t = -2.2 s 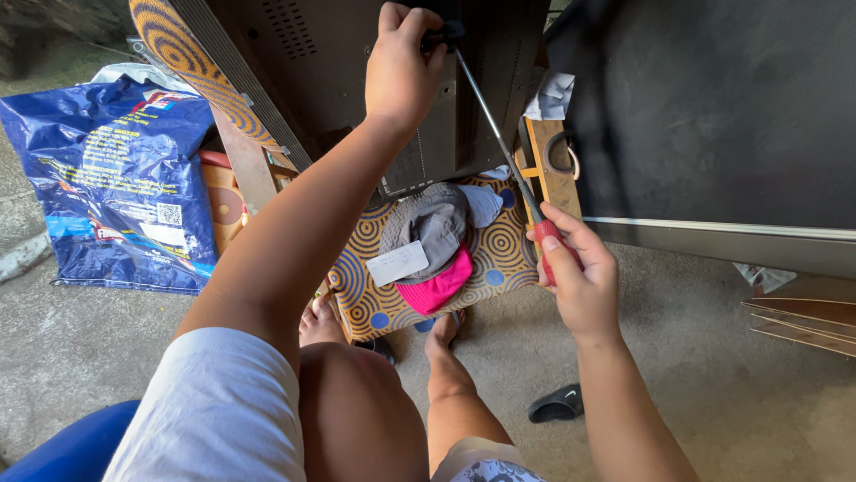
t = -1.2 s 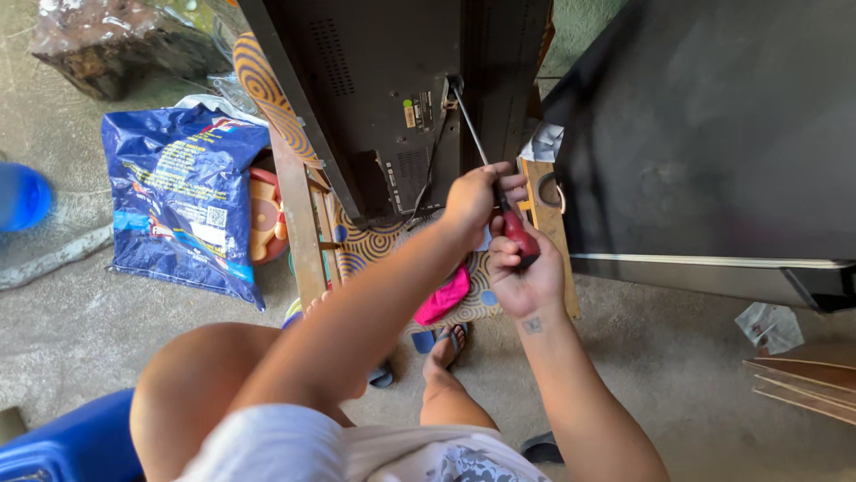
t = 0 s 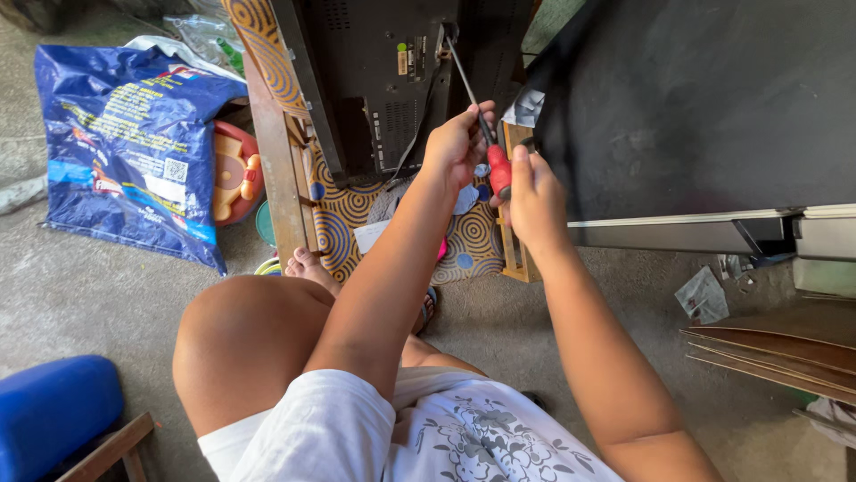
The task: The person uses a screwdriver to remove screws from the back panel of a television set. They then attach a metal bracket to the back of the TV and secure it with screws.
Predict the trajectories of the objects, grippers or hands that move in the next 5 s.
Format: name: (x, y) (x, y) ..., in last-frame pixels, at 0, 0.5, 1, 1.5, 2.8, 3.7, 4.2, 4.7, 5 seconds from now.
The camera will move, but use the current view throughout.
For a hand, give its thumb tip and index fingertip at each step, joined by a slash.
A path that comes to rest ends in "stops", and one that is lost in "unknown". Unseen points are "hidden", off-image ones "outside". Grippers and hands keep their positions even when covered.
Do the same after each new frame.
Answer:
long screwdriver with red handle: (483, 123) (490, 122) (490, 120) (491, 114) (503, 114) (510, 96) (516, 96) (509, 110) (506, 114)
left hand: (473, 108)/(488, 109) (481, 106)/(497, 105) (479, 102)/(495, 98) (475, 94)/(489, 95) (489, 84)/(492, 99) (430, 52)/(443, 56) (438, 39)/(421, 44) (417, 24)/(417, 34) (415, 30)/(415, 41)
right hand: (512, 152)/(509, 164) (530, 145)/(509, 161) (510, 148)/(510, 179) (485, 161)/(516, 158) (510, 158)/(537, 122) (512, 139)/(531, 114) (519, 141)/(539, 115) (513, 149)/(526, 128) (520, 147)/(519, 136)

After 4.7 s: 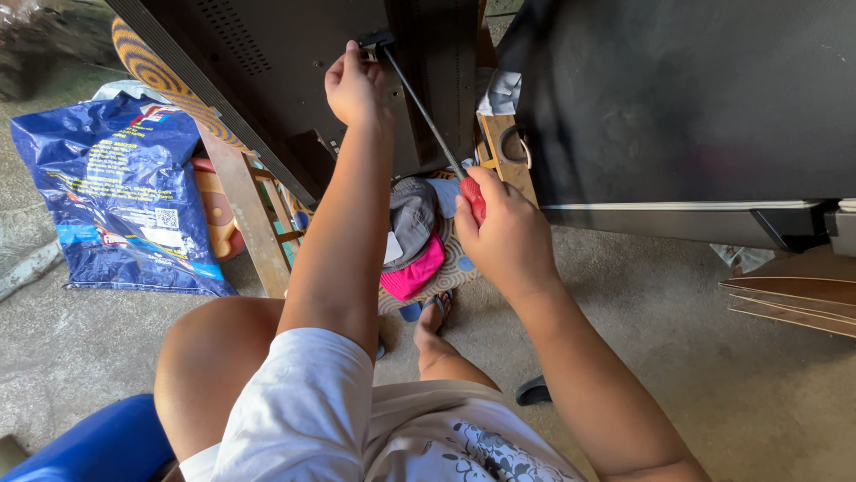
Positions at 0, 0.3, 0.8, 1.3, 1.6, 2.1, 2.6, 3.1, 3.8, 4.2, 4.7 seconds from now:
long screwdriver with red handle: (447, 151) (449, 149) (448, 152) (441, 144) (441, 149) (437, 152) (432, 150) (439, 164) (481, 262) (500, 281) (522, 304)
left hand: (347, 40)/(352, 50) (347, 46)/(352, 57) (376, 69)/(393, 83) (423, 101)/(441, 94) (422, 110)/(439, 94) (416, 110)/(429, 92) (414, 111)/(423, 94) (425, 130)/(436, 113) (446, 203)/(451, 197) (396, 192)/(396, 184) (415, 326)/(425, 316)
right hand: (459, 197)/(472, 168) (471, 187)/(471, 168) (499, 170)/(461, 176) (445, 213)/(468, 176) (455, 193)/(459, 181) (453, 202)/(469, 181) (442, 197)/(441, 179) (447, 237)/(466, 204) (504, 321)/(491, 309) (521, 330)/(510, 329) (540, 366)/(530, 346)

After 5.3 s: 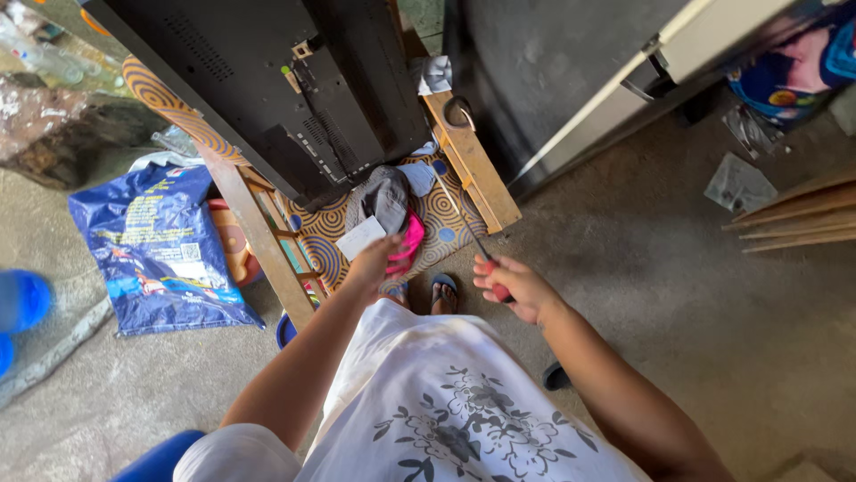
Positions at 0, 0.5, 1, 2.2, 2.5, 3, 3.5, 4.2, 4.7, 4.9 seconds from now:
long screwdriver with red handle: (471, 233) (530, 266) outside outside outside outside outside outside outside outside
left hand: (395, 241)/(401, 240) (400, 207)/(421, 187) (592, 343)/(609, 332) outside outside outside outside outside outside outside
right hand: (489, 279)/(479, 262) (504, 316)/(512, 300) outside/(672, 469) outside outside outside outside outside outside outside

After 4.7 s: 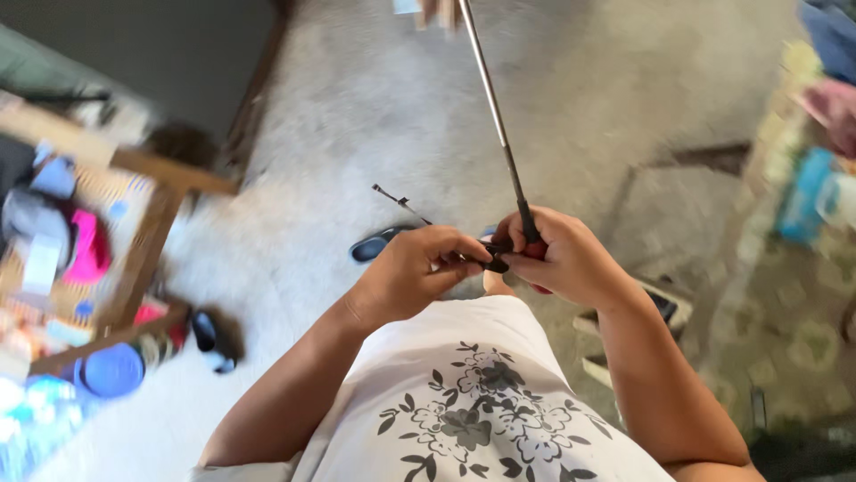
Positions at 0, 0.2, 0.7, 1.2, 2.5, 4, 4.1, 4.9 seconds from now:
long screwdriver with red handle: (506, 147) (430, 148) (372, 157) (318, 192) outside outside outside outside
black metal mounting bracket: (492, 256) (441, 267) (433, 268) (401, 288) outside outside outside outside
left hand: (470, 272)/(479, 258) (430, 286)/(436, 269) (425, 292)/(428, 276) (402, 313)/(402, 303) outside outside outside outside
right hand: (508, 260)/(529, 246) (459, 262)/(471, 247) (444, 257)/(449, 242) (406, 272)/(408, 258) (5, 350)/outside outside outside outside

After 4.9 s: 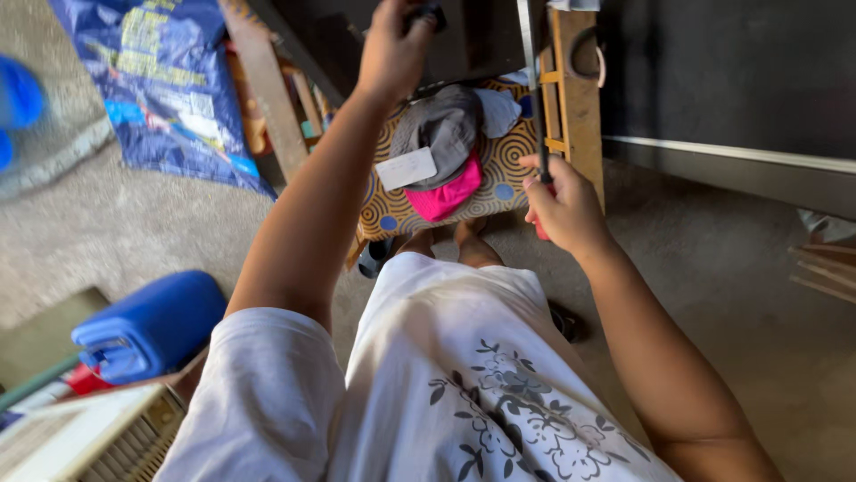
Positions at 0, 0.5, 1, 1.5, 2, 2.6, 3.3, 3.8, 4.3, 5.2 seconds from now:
long screwdriver with red handle: (536, 114) (507, 117) (502, 109) (499, 97) (501, 100) (498, 95) (484, 112) (476, 119) (480, 120) (487, 121)
black metal mounting bracket: (423, 19) outside outside outside outside outside outside stops
left hand: (427, 17)/outside outside (438, 8)/outside outside outside outside outside (448, 4)/outside outside outside
right hand: (527, 181)/(522, 166) (529, 178)/(531, 146) (519, 165)/(522, 131) (516, 157)/(519, 124) (517, 157)/(522, 125) (513, 154)/(518, 121) (501, 152)/(492, 133) (501, 154)/(485, 162) (476, 192)/(502, 158) (486, 183)/(504, 163)

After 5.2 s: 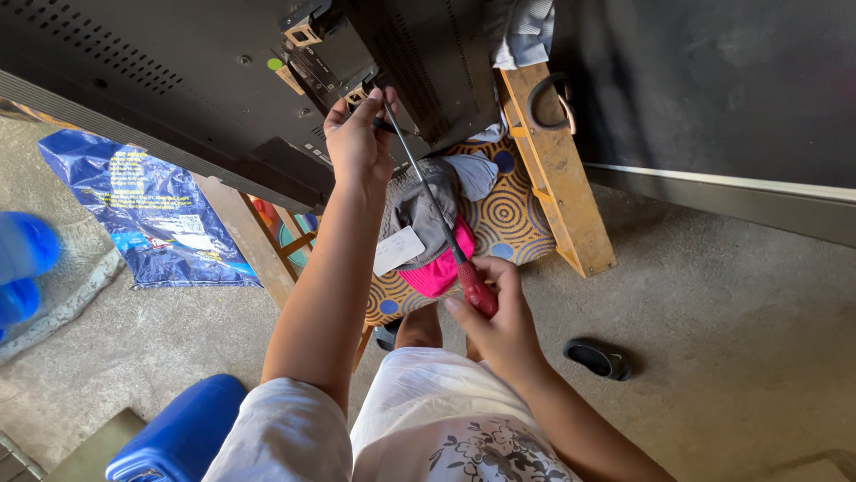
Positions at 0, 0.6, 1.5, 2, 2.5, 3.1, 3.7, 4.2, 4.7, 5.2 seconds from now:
left hand: (373, 90)/(349, 95) (369, 92)/(344, 97) (373, 86)/(365, 87) (352, 88)/(361, 88) (346, 90)/(356, 87) (343, 88)/(341, 100) (341, 109)/(337, 107) (354, 112)/(351, 106) (382, 103)/(346, 108) (355, 106)/(354, 105)
right hand: (458, 296)/(475, 265) (464, 292)/(470, 266) (439, 310)/(463, 257) (496, 283)/(473, 273) (474, 278)/(464, 275) (473, 273)/(464, 259) (461, 264)/(469, 250) (458, 264)/(476, 249) (461, 264)/(481, 248) (460, 250)/(465, 270)

